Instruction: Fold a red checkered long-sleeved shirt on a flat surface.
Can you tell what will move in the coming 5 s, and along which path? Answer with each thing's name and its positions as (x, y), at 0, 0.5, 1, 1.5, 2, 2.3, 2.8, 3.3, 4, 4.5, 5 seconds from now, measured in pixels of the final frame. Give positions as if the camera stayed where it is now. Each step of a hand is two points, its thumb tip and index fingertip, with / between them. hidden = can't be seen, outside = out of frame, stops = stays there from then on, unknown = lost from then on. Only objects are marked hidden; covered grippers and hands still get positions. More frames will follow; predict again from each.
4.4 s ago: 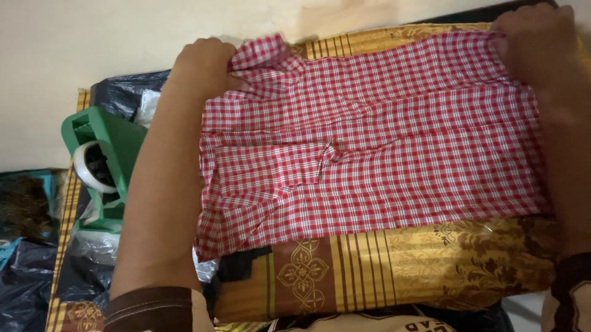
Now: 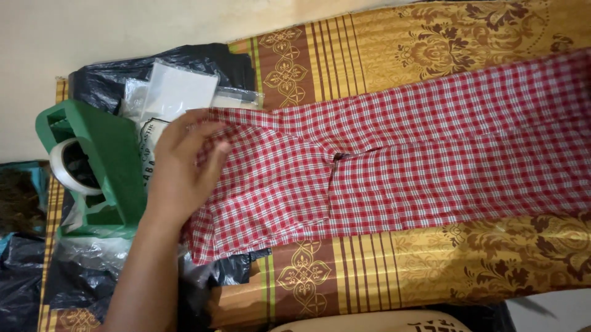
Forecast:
red checkered shirt: (397, 161) (397, 162) (400, 162) (391, 159) (394, 156) (389, 155) (388, 160) (379, 168) (380, 160) (385, 163) (389, 164)
left hand: (225, 144)/(224, 125) (209, 142)/(206, 120) (236, 153)/(235, 127) (250, 162)/(239, 119) (259, 172)/(242, 118) (258, 174)/(241, 119) (277, 249)/(264, 232) (261, 220)/(264, 223) (271, 231)/(277, 223) (271, 236)/(276, 225) (270, 237)/(276, 228)

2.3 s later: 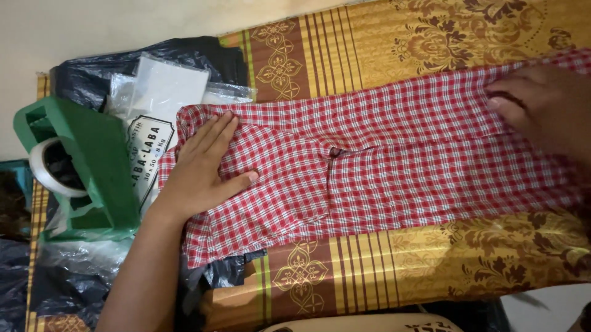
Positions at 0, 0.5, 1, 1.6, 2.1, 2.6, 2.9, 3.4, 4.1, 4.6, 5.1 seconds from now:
red checkered shirt: (388, 155) (388, 160) (379, 169) (380, 161) (385, 164) stops
left hand: (255, 175)/(237, 118) (275, 252)/(262, 234) (259, 223)/(261, 226) (269, 234)/(275, 225) (269, 239)/(273, 227) (268, 240)/(273, 231) (267, 239)/(273, 230) (264, 234)/(274, 229) (271, 229)/(268, 231) (254, 248)/(251, 220) (256, 231)/(253, 233)
right hand: (493, 105)/(491, 88) (406, 193)/(397, 180) (420, 207)/(406, 185) (469, 153)/(464, 125) (498, 128)/(503, 104) (496, 129)/(504, 105) (494, 128)/(501, 102) (492, 129)/(495, 106) (488, 125)/(495, 104) (487, 123)/(496, 99) (490, 127)/(498, 101)

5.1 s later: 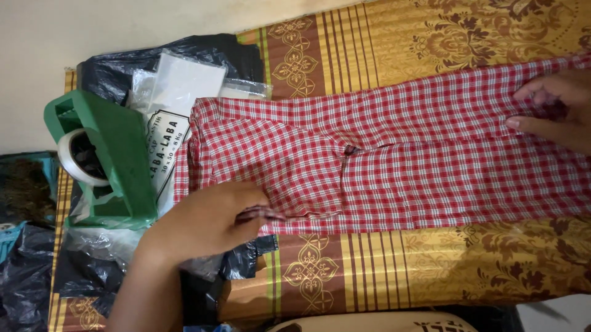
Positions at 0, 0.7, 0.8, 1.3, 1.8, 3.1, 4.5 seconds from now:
left hand: (263, 220)/(260, 222) (221, 136)/(212, 111) (216, 129)/(210, 107) (287, 203)/(270, 136) (287, 203)/(272, 138) (281, 190)/(272, 137) (253, 167)/(256, 154)
right hand: (510, 122)/(520, 95) (511, 124)/(519, 96) (511, 124)/(520, 96) (528, 108)/(525, 94) (567, 92)/(572, 75) (503, 112)/(495, 102) (508, 140)/(494, 128)

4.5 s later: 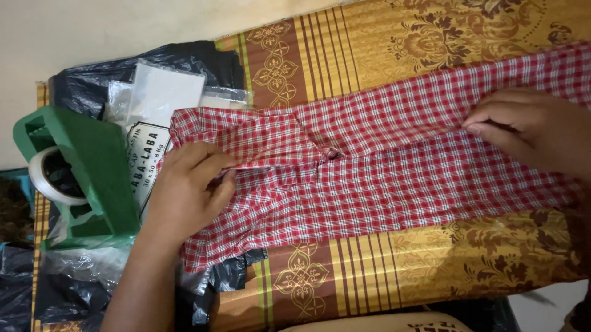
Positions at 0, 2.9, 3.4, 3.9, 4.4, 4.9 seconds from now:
red checkered shirt: (386, 155) (413, 137) (414, 135) (415, 137) (410, 136) (390, 142)
left hand: (232, 175)/(235, 161) (261, 194)/(270, 173) stops

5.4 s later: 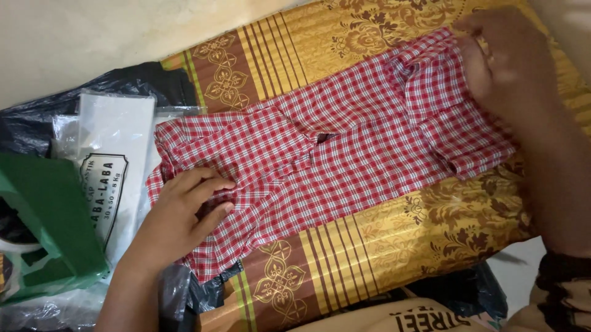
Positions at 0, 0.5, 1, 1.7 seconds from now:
right hand: (458, 43)/(454, 28) (414, 77)/(406, 52) (423, 70)/(409, 46) (429, 86)/(409, 46)

